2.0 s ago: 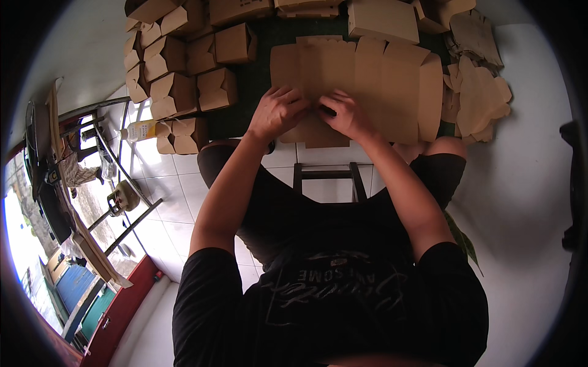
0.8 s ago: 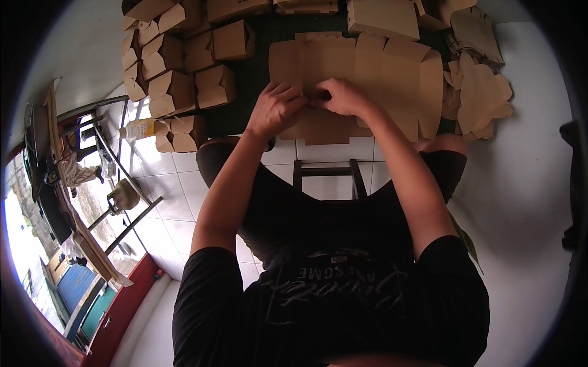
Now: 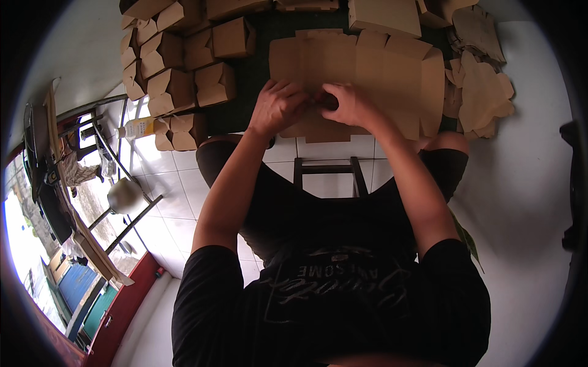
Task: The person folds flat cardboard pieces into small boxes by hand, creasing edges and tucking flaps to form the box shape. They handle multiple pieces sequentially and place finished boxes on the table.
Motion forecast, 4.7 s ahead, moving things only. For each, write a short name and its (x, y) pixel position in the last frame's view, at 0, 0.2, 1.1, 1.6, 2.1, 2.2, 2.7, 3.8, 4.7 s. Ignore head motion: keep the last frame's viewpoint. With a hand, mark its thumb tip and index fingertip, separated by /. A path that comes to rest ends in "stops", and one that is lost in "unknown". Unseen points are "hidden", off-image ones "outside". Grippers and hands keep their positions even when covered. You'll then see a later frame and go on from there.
left hand: (302, 104)/(305, 100) (303, 103)/(304, 98) (302, 102)/(304, 95) (307, 101)/(298, 98) (310, 98)/(302, 95) (308, 97)/(299, 92) (304, 95)/(305, 85) (298, 103)/(309, 94) (302, 97)/(305, 93)
right hand: (322, 109)/(321, 99) (320, 107)/(322, 99) (319, 102)/(321, 97) (314, 99)/(317, 93) (314, 90)/(314, 87) (315, 91)/(317, 89) (314, 91)/(313, 86) (316, 91)/(313, 88) (320, 98)/(314, 91)

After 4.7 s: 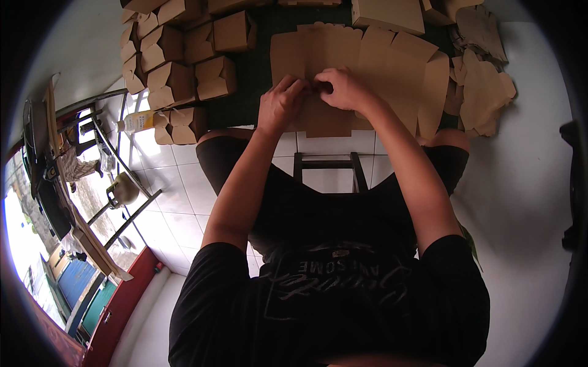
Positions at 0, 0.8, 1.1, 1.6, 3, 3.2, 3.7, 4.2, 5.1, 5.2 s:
brown die-cut cardboard box blank: (372, 82) (371, 82) (371, 82) (371, 81) (367, 85) (359, 90) (351, 93) stops
left hand: (303, 92)/(306, 87) (303, 89)/(307, 81) (301, 90)/(307, 83) (297, 93)/(307, 85) (305, 104)/(305, 100) (304, 100)/(301, 95) (285, 65)/(286, 60) (290, 67)/(294, 59) (295, 62)/(294, 52) (293, 60)/(292, 53)
right hand: (321, 92)/(315, 86) (314, 90)/(318, 87) (318, 89)/(321, 82) (318, 91)/(322, 87) (321, 107)/(316, 100) (315, 120)/(311, 113) (311, 52)/(308, 42) (305, 55)/(302, 51) (311, 57)/(305, 52) (310, 61)/(305, 53)

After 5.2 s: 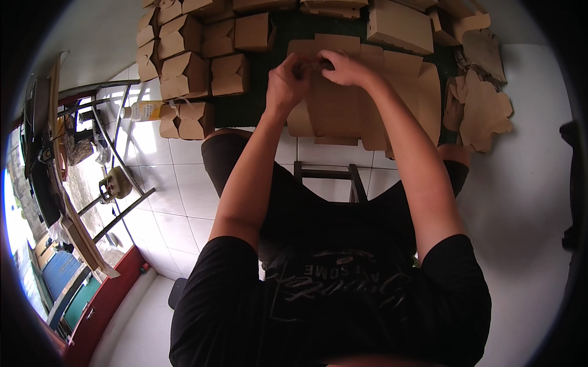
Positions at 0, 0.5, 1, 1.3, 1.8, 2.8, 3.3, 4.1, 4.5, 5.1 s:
brown die-cut cardboard box blank: (360, 103) (354, 110) (354, 113) (354, 113) (352, 114) (355, 111) (358, 108) (357, 110) (384, 124) (350, 148)
left hand: (308, 68)/(307, 60) (300, 76)/(300, 67) (302, 80)/(300, 69) (305, 80)/(300, 71) (304, 80)/(299, 71) (299, 81)/(298, 69) (298, 79)/(299, 71) (305, 67)/(308, 81) (298, 79)/(303, 80) (324, 97)/(324, 97)
right hand: (322, 71)/(317, 63) (316, 81)/(312, 69) (313, 80)/(312, 70) (314, 76)/(312, 70) (315, 76)/(313, 71) (317, 74)/(315, 64) (317, 73)/(313, 68) (321, 64)/(315, 55) (326, 83)/(319, 74) (337, 96)/(338, 91)

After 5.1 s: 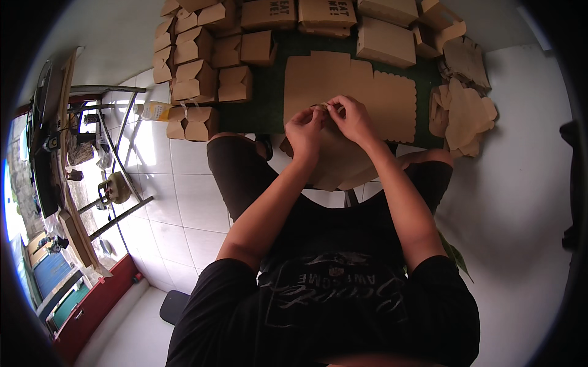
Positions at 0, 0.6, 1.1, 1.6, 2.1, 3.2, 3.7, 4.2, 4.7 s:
brown die-cut cardboard box blank: (342, 154) (342, 139) stops
left hand: (318, 107)/(318, 108) (333, 87)/(330, 87) (337, 94)/(335, 93) stops
right hand: (329, 107)/(331, 102) (344, 90)/(346, 83) (345, 90)/(350, 84) (346, 90)/(350, 89) (346, 91)/(348, 87) (347, 90)/(349, 88) (344, 90)/(346, 88) stops

